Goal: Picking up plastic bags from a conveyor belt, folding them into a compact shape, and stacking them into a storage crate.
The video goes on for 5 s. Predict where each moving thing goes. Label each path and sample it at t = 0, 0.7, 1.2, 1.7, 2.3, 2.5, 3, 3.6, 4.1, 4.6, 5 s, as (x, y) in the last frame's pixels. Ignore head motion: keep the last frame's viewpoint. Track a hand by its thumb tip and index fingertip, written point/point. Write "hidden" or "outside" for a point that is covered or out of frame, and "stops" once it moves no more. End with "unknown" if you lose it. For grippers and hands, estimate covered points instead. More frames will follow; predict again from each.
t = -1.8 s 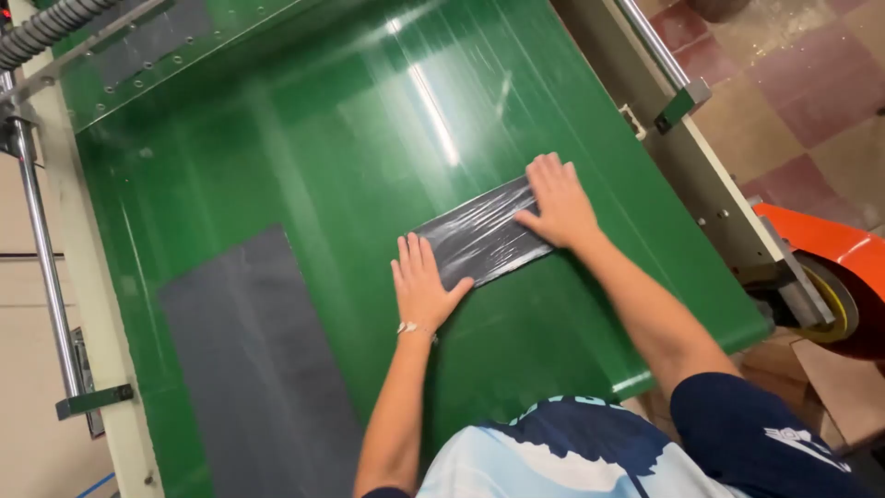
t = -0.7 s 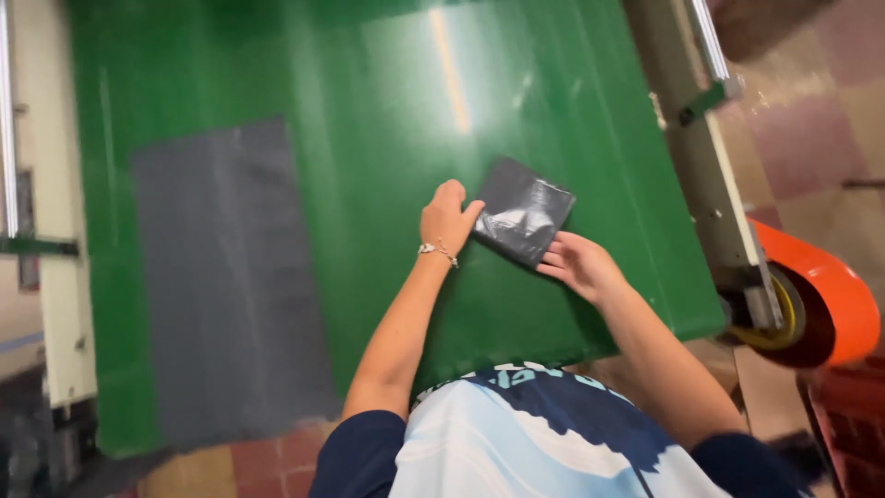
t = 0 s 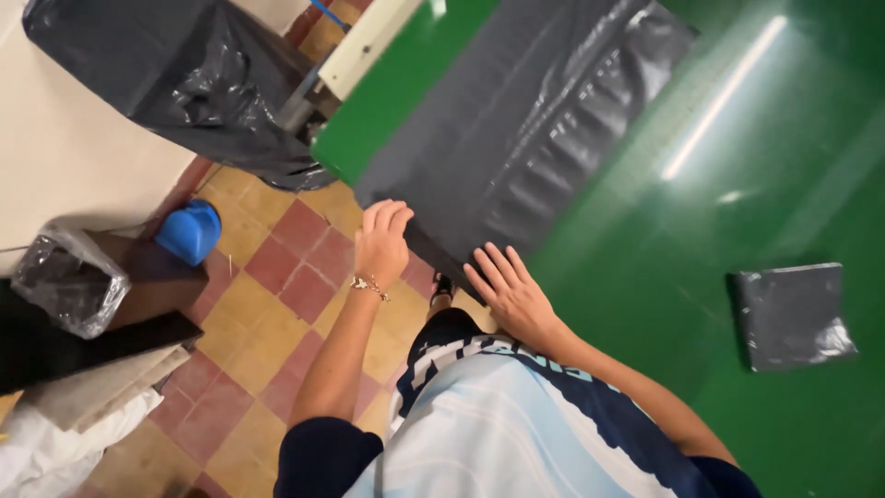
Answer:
black plastic bag: (523, 125) (546, 95) (577, 97) (576, 89) (540, 106) (540, 105) (541, 102) (556, 152) (550, 153) (708, 266) (762, 291)
left hand: (397, 237)/(410, 216) outside/(489, 31) outside outside/(574, 15) (497, 34)/(488, 5) (537, 96)/(551, 43) (482, 101)/(497, 58) (550, 85)/(534, 121) (563, 116)/(561, 98) (746, 247)/(741, 226) (810, 279)/(795, 261)
right hand: (495, 307)/(466, 268) (618, 89)/(625, 89) (693, 32)/(701, 32) (668, 48)/(685, 38) (565, 146)/(576, 135) (534, 94)/(563, 57) (599, 130)/(649, 102) (537, 175)/(527, 172) (560, 173)/(557, 169) (745, 318)/(789, 322) (821, 347)/(868, 357)

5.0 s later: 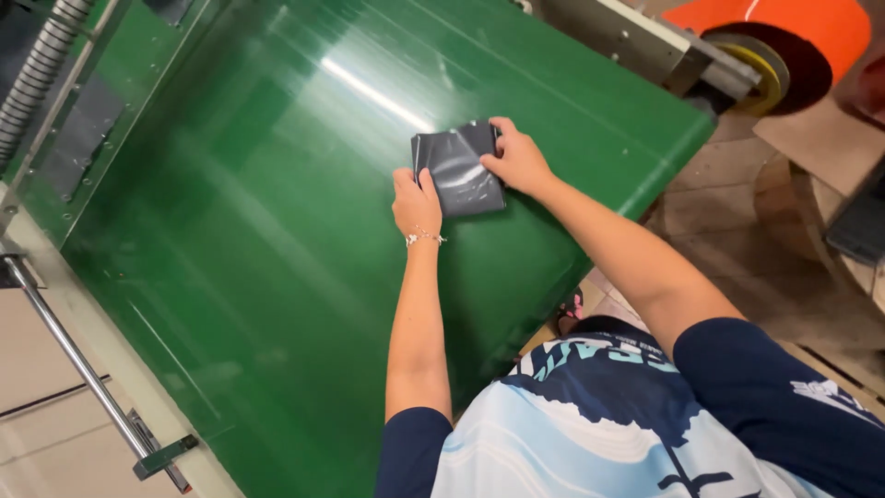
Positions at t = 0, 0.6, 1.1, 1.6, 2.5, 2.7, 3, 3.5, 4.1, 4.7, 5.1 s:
black plastic bag: (458, 170) (459, 175) (504, 263) (743, 340) outside hidden hidden hidden hidden hidden hidden
left hand: (424, 170)/(413, 177) (431, 173)/(416, 170) (478, 244)/(448, 226) (680, 346)/(680, 339) outside outside outside outside outside outside outside
right hand: (481, 161)/(490, 123) (480, 162)/(483, 112) (499, 248)/(504, 236) (791, 337)/(789, 338) outside outside outside outside outside outside outside

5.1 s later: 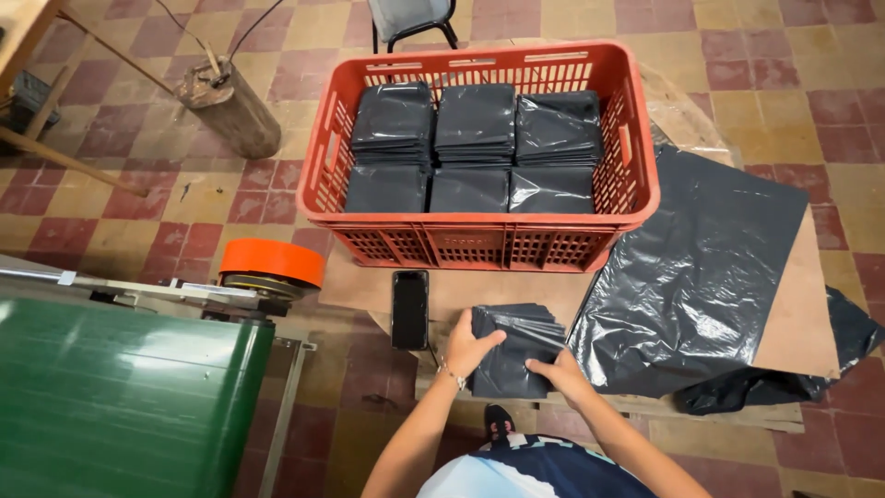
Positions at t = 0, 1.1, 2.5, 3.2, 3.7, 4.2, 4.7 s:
stack of folded black bags: (514, 350) (468, 190) hidden hidden hidden hidden hidden
black plastic bag: hidden hidden (33, 497) outside outside outside (36, 490)
left hand: (504, 332)/(468, 309) (443, 188)/(436, 188) outside outside outside outside outside
right hand: (515, 362)/(531, 343) (479, 195)/(500, 187) (265, 428)/(266, 423) (187, 405)/(196, 390) (110, 468)/(127, 450) (64, 412)/(71, 398) (74, 419)/(60, 396)

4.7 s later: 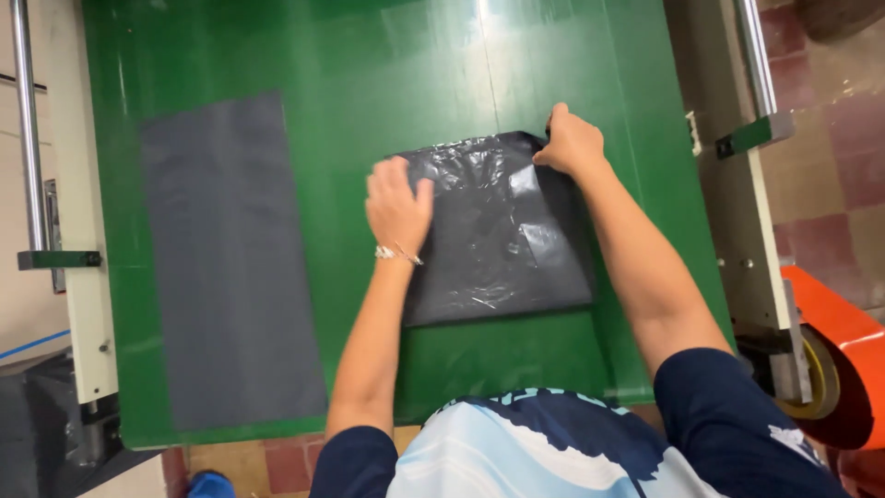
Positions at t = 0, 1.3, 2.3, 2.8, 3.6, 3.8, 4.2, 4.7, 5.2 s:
black plastic bag: (495, 230) (474, 300) (491, 320) (502, 299) (490, 303) stops
black plastic bag: (231, 263) (231, 263) (231, 263) (231, 263) (221, 258) (224, 253) (233, 268) (288, 255) (327, 219)
left hand: (426, 183)/(404, 164) (497, 291)/(491, 252) (469, 287)/(470, 331) (467, 292)/(444, 271) (271, 395)/(265, 392) (277, 388)/(265, 383) (187, 420)/(185, 414) (132, 286)/(127, 276) (190, 212)/(191, 212)
right hand: (533, 162)/(553, 129) (443, 300)/(451, 256) (508, 369)/(487, 354) (557, 328)/(563, 317) (279, 400)/(260, 365) (282, 385)/(235, 375) (277, 398)/(267, 398) (312, 263)/(307, 254) (319, 166)/(327, 141)

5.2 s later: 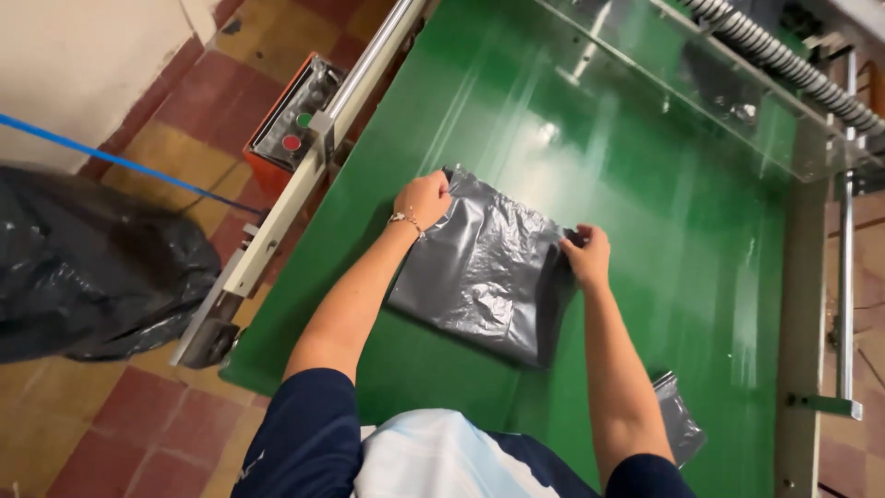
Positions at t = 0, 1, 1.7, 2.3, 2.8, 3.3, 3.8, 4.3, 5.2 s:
black plastic bag: (484, 266) (473, 311) (476, 358) (486, 342) (557, 419) (644, 422) (617, 409) (671, 479) outside
left hand: (446, 197)/(443, 196) (420, 254)/(405, 243) (469, 408)/(456, 399) (478, 328)/(463, 311) (586, 435)/(575, 423) (668, 416)/(648, 399) (643, 404)/(636, 382) outside outside
right hand: (563, 240)/(579, 228) (522, 371)/(521, 365) (448, 414)/(445, 404) (499, 384)/(496, 374) (589, 441)/(592, 431) (696, 459)/(734, 462) (669, 446)/(707, 444) outside/(753, 476) outside

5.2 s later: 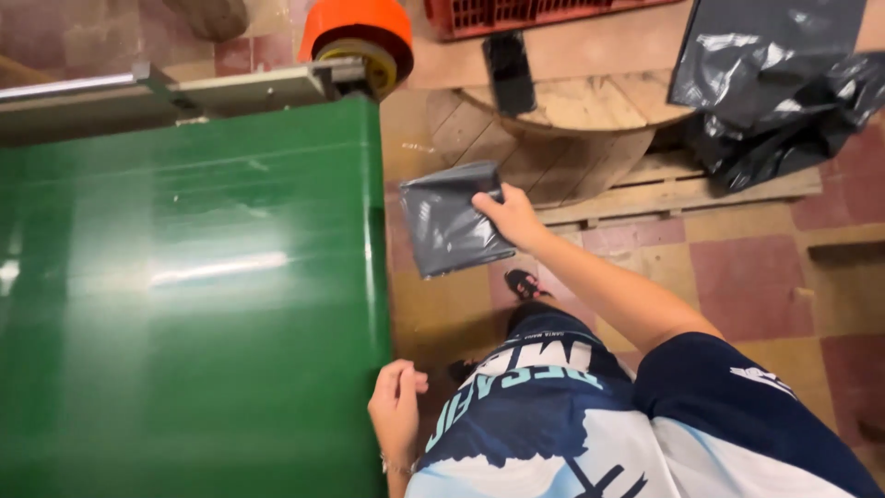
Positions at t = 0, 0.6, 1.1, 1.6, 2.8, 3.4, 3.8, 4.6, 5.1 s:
black plastic bag: (455, 217) (602, 82) (598, 80) (580, 91) stops
black plastic bag: hidden hidden hidden hidden hidden outside outside (184, 286) (178, 286)
left hand: (407, 372)/(415, 368) (495, 288)/(494, 283) (505, 282)/(500, 278) (504, 306)/(497, 304) (400, 492)/(396, 488) (368, 441)/(364, 438) (385, 374)/(332, 367) (364, 321)/(334, 318) (322, 328)/(317, 333)
right hand: (474, 197)/(479, 200) (627, 51)/(624, 58) (620, 51)/(646, 42) (500, 169)/(488, 148) (350, 350)/(341, 349) (335, 276)/(325, 267) (333, 239)/(334, 216) (305, 212)/(322, 169) (277, 203)/(244, 181)

